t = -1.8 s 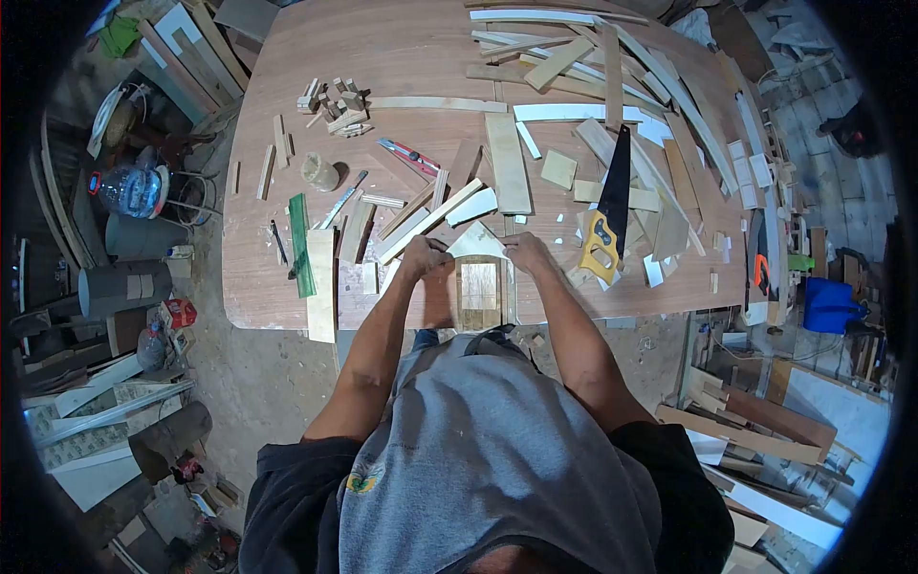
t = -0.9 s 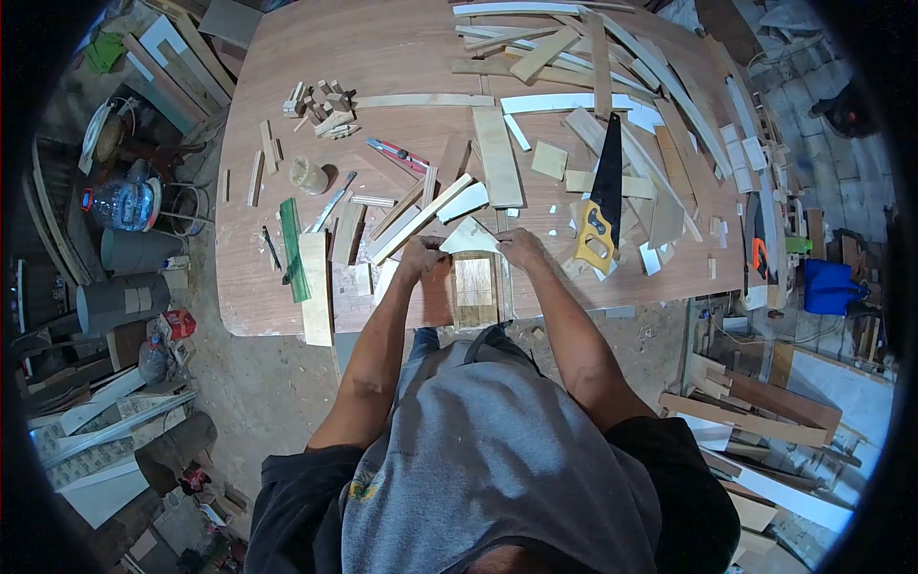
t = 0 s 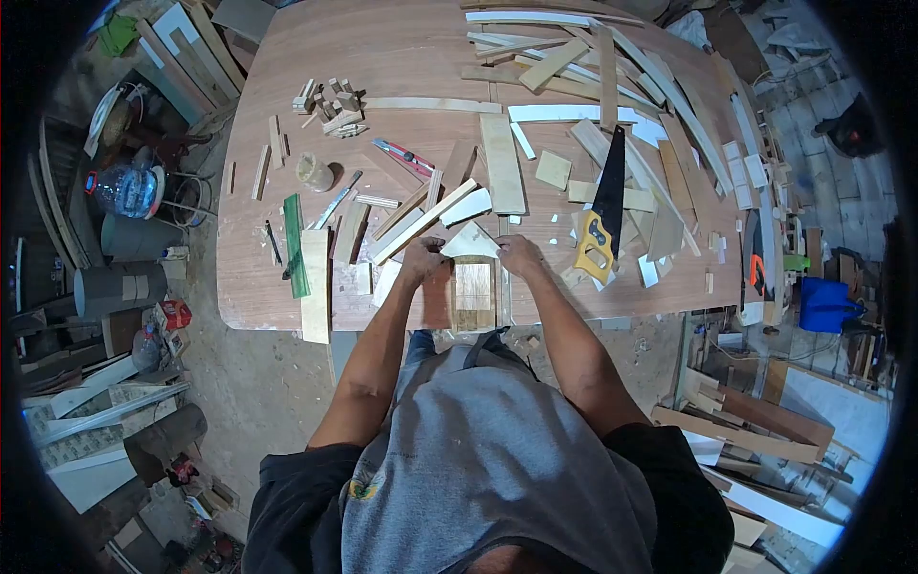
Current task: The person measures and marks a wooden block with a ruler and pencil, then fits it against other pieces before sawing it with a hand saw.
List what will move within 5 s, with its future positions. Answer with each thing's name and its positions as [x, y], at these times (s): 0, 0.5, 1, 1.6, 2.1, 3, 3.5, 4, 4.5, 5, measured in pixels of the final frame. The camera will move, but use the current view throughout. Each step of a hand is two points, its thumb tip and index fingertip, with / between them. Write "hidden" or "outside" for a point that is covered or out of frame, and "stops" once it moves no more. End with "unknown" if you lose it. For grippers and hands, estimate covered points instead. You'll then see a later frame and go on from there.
small brown wooden block: [714, 243] [714, 243] [714, 243] [714, 243] [714, 243] [714, 243] [714, 241] [725, 249] [646, 296] [446, 317]
left hand: [443, 256]/[444, 245] [449, 250]/[446, 240] [449, 250]/[449, 242] [441, 250]/[439, 242] [463, 312]/[451, 281] [500, 306]/[476, 286] [480, 322]/[461, 312] [502, 306]/[487, 290] [629, 320]/[641, 267] [450, 331]/[435, 299]
right hand: [496, 251]/[494, 241] [495, 248]/[496, 234] [491, 249]/[491, 237] [497, 248]/[500, 236] [485, 312]/[488, 273] [660, 276]/[671, 271] [704, 247]/[714, 245] [729, 262]/[722, 247] [654, 299]/[638, 265] [483, 328]/[493, 305]

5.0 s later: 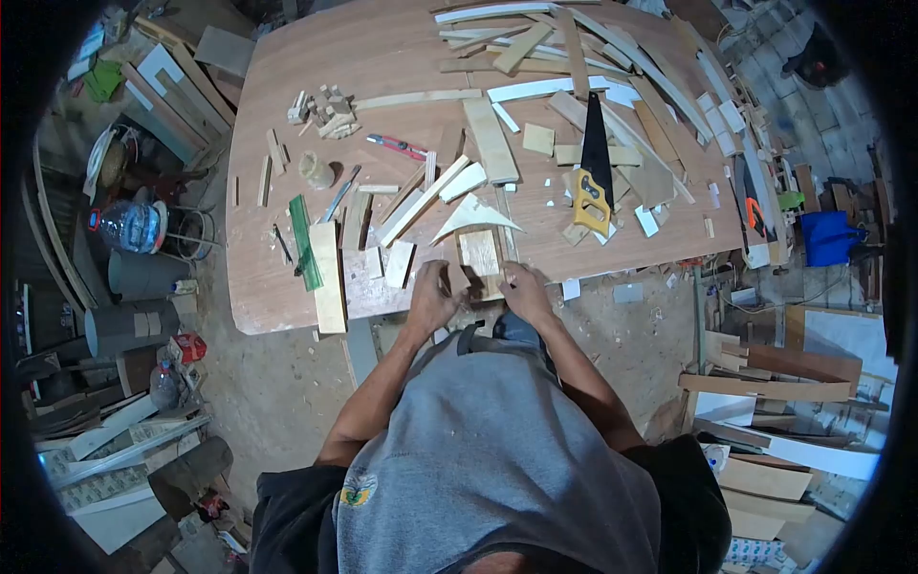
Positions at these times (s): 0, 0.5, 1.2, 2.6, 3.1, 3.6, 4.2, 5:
flat square light wooden block: [479, 254] [473, 250] [491, 251] [545, 255] stops
small brown wooden block: [458, 278] [449, 256] [466, 246] [483, 246] stops
left hand: [464, 293]/[445, 264] [455, 276]/[436, 241] [472, 262]/[450, 233] [474, 265]/[467, 252] [472, 264]/[465, 249] [474, 267]/[468, 252] [474, 269]/[468, 252] [437, 281]/[430, 266]
right hand: [496, 287]/[502, 265] [470, 268]/[489, 229] [486, 274]/[506, 242] [495, 258]/[489, 231] [492, 250]/[488, 229] [494, 253]/[490, 230] [494, 250]/[491, 229] [536, 277]/[550, 248]

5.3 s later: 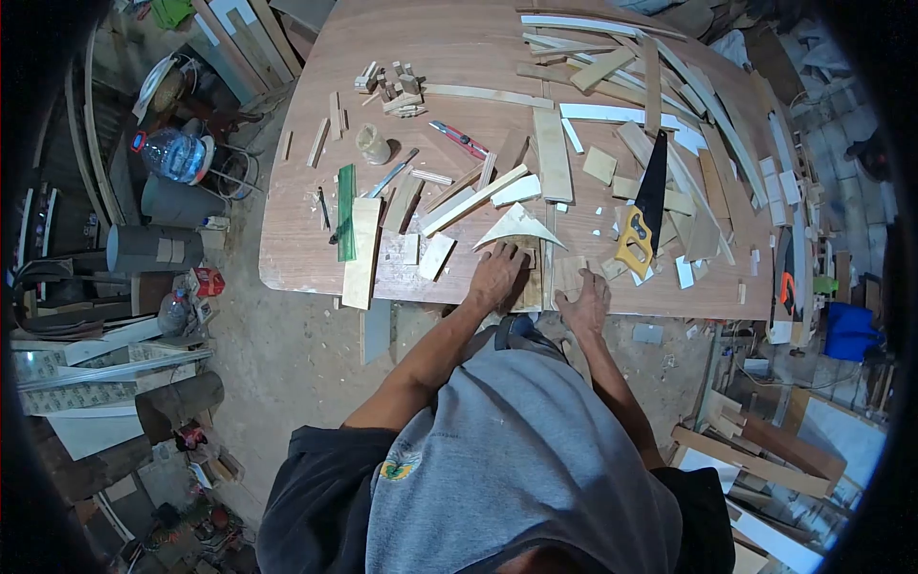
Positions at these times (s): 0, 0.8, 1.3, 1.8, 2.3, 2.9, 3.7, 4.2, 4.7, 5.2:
flat square light wooden block: [569, 277] [519, 266] [518, 265] [520, 265] [519, 265] [520, 265] [519, 264] [520, 265] [520, 266] [550, 275]
small brown wooden block: [522, 261] [439, 277] stops
left hand: [513, 273]/[515, 257] [442, 298]/[431, 287] [498, 300]/[502, 268] [505, 301]/[507, 266] [503, 299]/[505, 265] [503, 297]/[500, 273] [509, 295]/[505, 275] [507, 294]/[504, 280] [507, 287]/[499, 278] [543, 272]/[536, 257]
right hand: [560, 294]/[583, 270] [509, 283]/[528, 266] [512, 282]/[529, 260] [525, 289]/[531, 258] [531, 285]/[534, 258] [540, 282]/[541, 264] [535, 282]/[536, 265] [535, 282]/[537, 265] [534, 282]/[538, 268] [570, 270]/[567, 254]

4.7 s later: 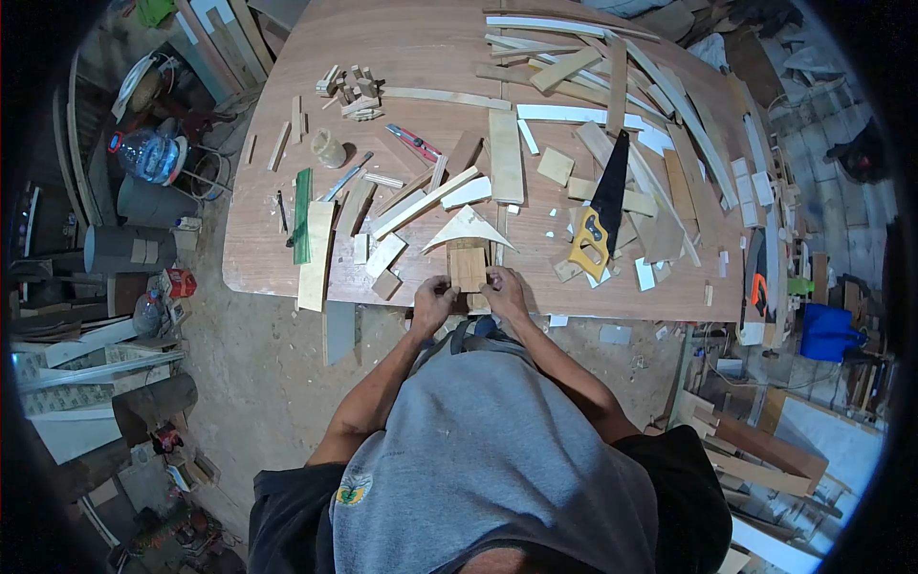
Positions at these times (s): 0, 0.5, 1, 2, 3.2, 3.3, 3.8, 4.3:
hand saw with yellow handle: [604, 210] [604, 210] [609, 198] [392, 386] [237, 392] [233, 384] [210, 343] [213, 301]
flat square light wooden block: [468, 268] [495, 278] [461, 262] [270, 321] [254, 288] stops
left hand: [455, 290]/[447, 280] [487, 275]/[481, 260] [446, 267]/[432, 243] [260, 323]/[254, 309] [250, 279]/[262, 268] [247, 280]/[259, 271] [246, 281]/[263, 271] [249, 278]/[267, 270]
right hand: [482, 285]/[487, 271] [517, 273]/[514, 256] [582, 254]/[586, 221] [388, 469]/[398, 444] [229, 420]/[244, 408] [218, 402]/[236, 398] [187, 341]/[202, 350] [193, 297]/[205, 311]

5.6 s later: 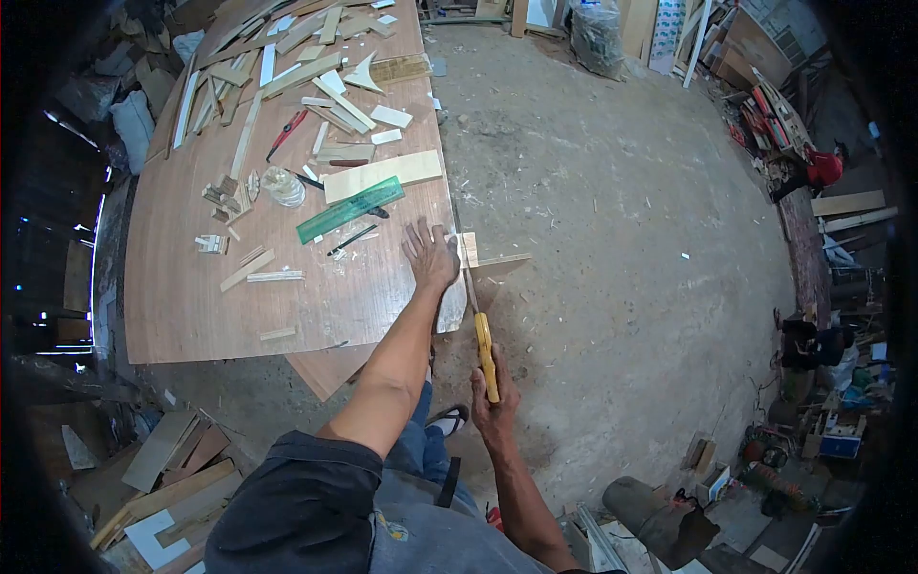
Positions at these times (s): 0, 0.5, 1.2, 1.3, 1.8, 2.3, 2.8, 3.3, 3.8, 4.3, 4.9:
hand saw with yellow handle: [478, 313] [476, 308] [475, 308] [474, 308] [472, 311] [473, 306] [480, 320] [472, 301] [471, 307] [469, 292] [469, 290]
right hand: [474, 373]/[496, 344] [477, 367]/[496, 340] [475, 369]/[494, 342] [474, 370]/[495, 344] [475, 372]/[493, 347] [481, 368]/[492, 345] [496, 382]/[502, 360] [481, 361]/[491, 340] [477, 365]/[488, 344] [474, 351]/[483, 329] [476, 351]/[488, 326]

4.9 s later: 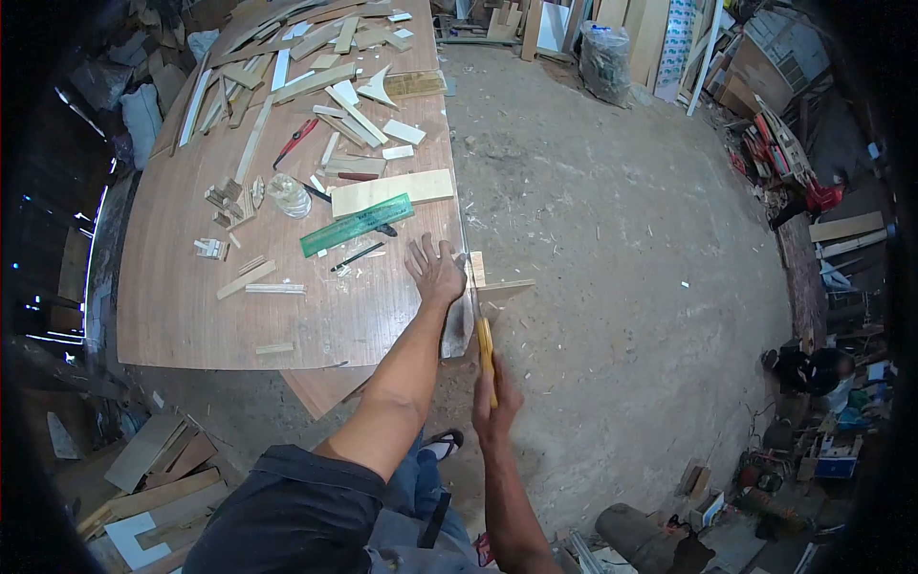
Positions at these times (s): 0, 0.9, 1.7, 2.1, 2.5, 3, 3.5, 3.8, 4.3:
hand saw with yellow handle: [479, 316] [472, 284] [477, 288] [479, 315] [476, 306] [474, 272] [483, 310] [475, 293] [473, 271]
left hand: [462, 257]/[446, 248] [459, 261]/[447, 247] [462, 279]/[457, 248] [462, 280]/[458, 249] unknown
right hand: [485, 379]/[497, 353] [476, 335]/[491, 313] [482, 342]/[489, 320] [484, 375]/[496, 348] [479, 366]/[492, 340] [476, 322]/[484, 302] [490, 380]/[505, 349] [479, 354]/[495, 332] [474, 327]/[489, 307]

